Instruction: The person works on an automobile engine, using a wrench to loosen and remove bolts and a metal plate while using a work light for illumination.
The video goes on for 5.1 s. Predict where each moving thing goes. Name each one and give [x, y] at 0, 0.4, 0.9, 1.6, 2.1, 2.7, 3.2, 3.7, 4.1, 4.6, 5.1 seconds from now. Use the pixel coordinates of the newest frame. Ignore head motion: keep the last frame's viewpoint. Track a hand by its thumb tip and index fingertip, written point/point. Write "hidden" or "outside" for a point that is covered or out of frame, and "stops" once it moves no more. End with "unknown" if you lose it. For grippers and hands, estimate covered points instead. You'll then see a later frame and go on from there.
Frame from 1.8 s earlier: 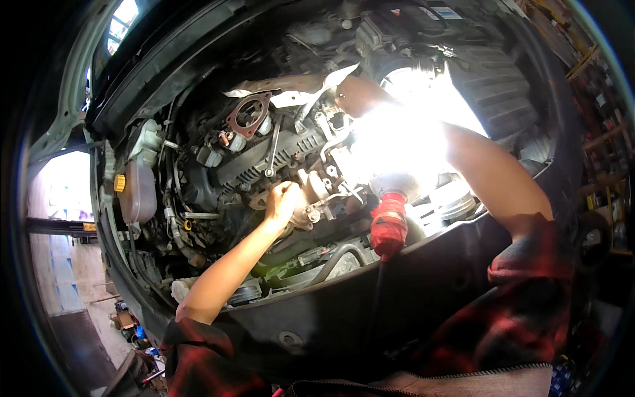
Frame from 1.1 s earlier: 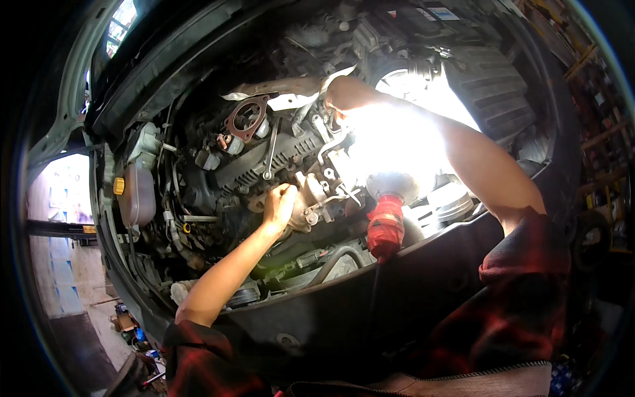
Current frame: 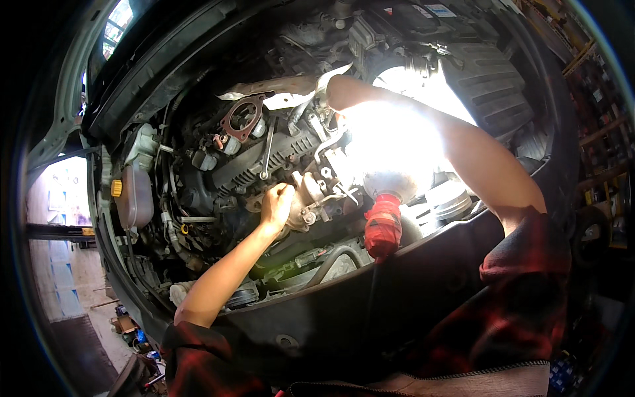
right hand: [332, 107]/[332, 105] [335, 134]/[336, 136] [335, 128]/[339, 130] [331, 111]/[335, 110] [337, 122]/[340, 121] [328, 116]/[334, 118] [328, 118]/[332, 120] [337, 110]/[341, 115] [325, 117]/[332, 123] [337, 115]/[336, 117] [335, 100]/[337, 106]

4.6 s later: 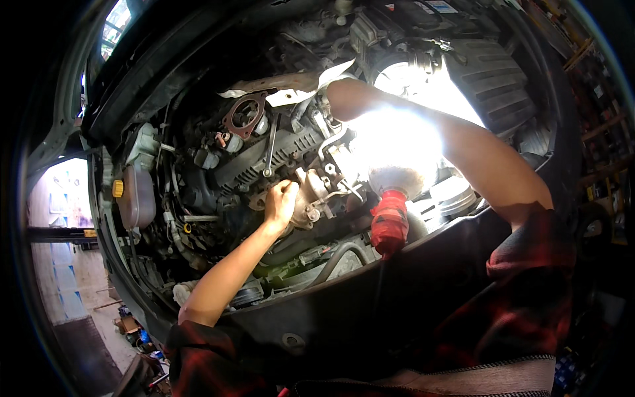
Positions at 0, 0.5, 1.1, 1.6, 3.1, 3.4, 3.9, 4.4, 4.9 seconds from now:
small metal socket wrench: hidden hidden hidden hidden hidden hidden hidden [353, 126] [327, 79]
right hand: [342, 110]/[341, 112] [339, 95]/[342, 101] [334, 105]/[338, 112] [351, 112]/[356, 115] [341, 122]/[338, 121] [339, 116]/[339, 118] [335, 103]/[339, 112] [336, 108]/[342, 115] [321, 91]/[330, 89]

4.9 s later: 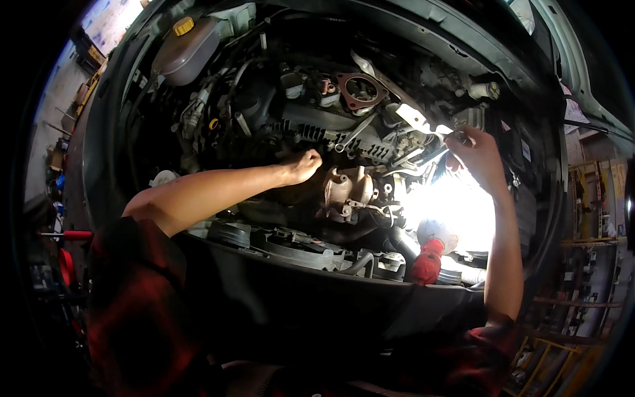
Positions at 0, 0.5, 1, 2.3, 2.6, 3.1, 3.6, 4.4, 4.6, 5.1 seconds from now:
small metal socket wrench: [453, 138] [329, 156] hidden hidden hidden hidden hidden hidden hidden hidden
left hand: [321, 163]/[319, 163] [307, 190]/[309, 186] [318, 182]/[321, 171] [319, 193]/[326, 179] [325, 187]/[328, 177] [323, 190]/[317, 188] [332, 196]/[326, 191] [317, 202]/[322, 192] [317, 194]/[325, 178] [320, 182]/[328, 174]
right hand: [447, 142]/[444, 143] [325, 194]/[328, 173] [320, 178]/[328, 175] [329, 180]/[334, 174] [329, 175]/[334, 171] [334, 178]/[339, 173] [343, 183]/[348, 176] [331, 178]/[333, 172] [331, 182]/[333, 170] [329, 177]/[333, 167]

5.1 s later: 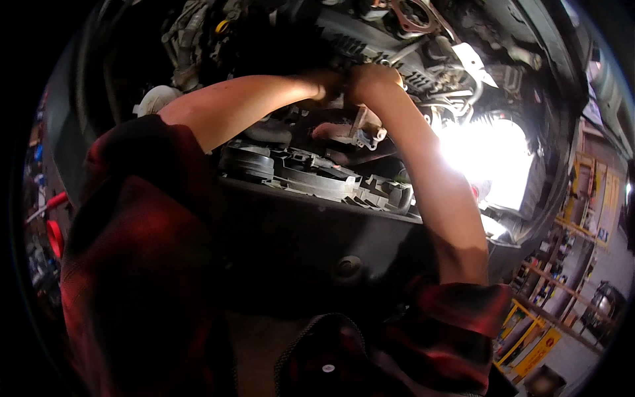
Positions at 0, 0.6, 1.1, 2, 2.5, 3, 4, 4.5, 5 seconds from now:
small metal socket wrench: hidden [510, 141] [495, 158] [506, 189] [508, 193] [516, 200] [512, 269] [546, 203] hidden
left hand: [340, 100]/[349, 93] [332, 144]/[323, 133] [351, 145]/[343, 150] [326, 147]/[318, 147] [322, 132]/[309, 129] [323, 143]/[315, 141] [315, 131]/[306, 130] [312, 135]/[303, 133] [304, 140]/[298, 134]
right hand: [366, 97]/[369, 87] [506, 152]/[504, 149] [497, 170]/[494, 163] [504, 187]/[508, 180] [507, 193]/[511, 188] [508, 194]/[513, 188] [508, 273]/[511, 268] [536, 211]/[541, 205] [529, 186]/[539, 182]

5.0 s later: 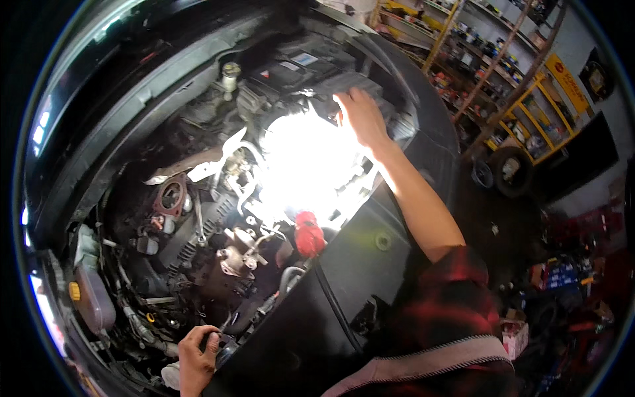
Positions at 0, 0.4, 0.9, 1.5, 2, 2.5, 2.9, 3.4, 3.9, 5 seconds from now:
left hand: [215, 335]/[214, 334] [175, 348]/[142, 319] [137, 188]/[122, 148] [277, 273]/[295, 211] [386, 328]/[440, 284] [418, 356]/[450, 323] [266, 353]/[276, 330] [227, 287]/[215, 266] [227, 256]/[231, 249] [234, 267]/[227, 250]
right hand: [337, 113]/[336, 98] [335, 124]/[329, 113] [337, 122]/[329, 112] [326, 126]/[321, 115] [329, 123]/[319, 111] [329, 126]/[320, 114] [318, 127]/[310, 114] [227, 259]/[226, 252] unknown

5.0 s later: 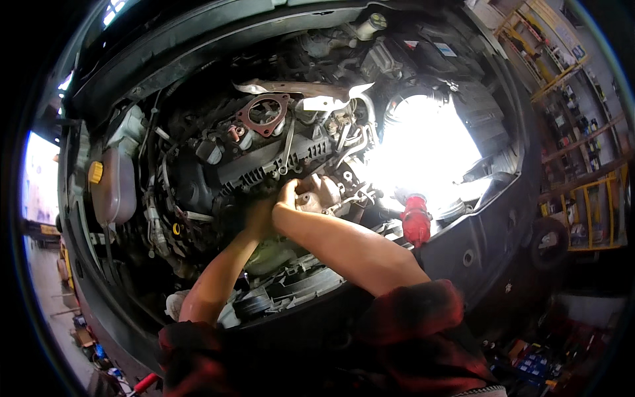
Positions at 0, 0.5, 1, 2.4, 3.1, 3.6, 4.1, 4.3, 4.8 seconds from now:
left hand: [293, 212]/[292, 191] [309, 220]/[304, 185] [302, 216]/[294, 185] [309, 225]/[296, 201] [310, 220]/[298, 201] [301, 208]/[297, 192] [309, 227]/[305, 205] [308, 225]/[306, 207] [305, 221]/[297, 202]

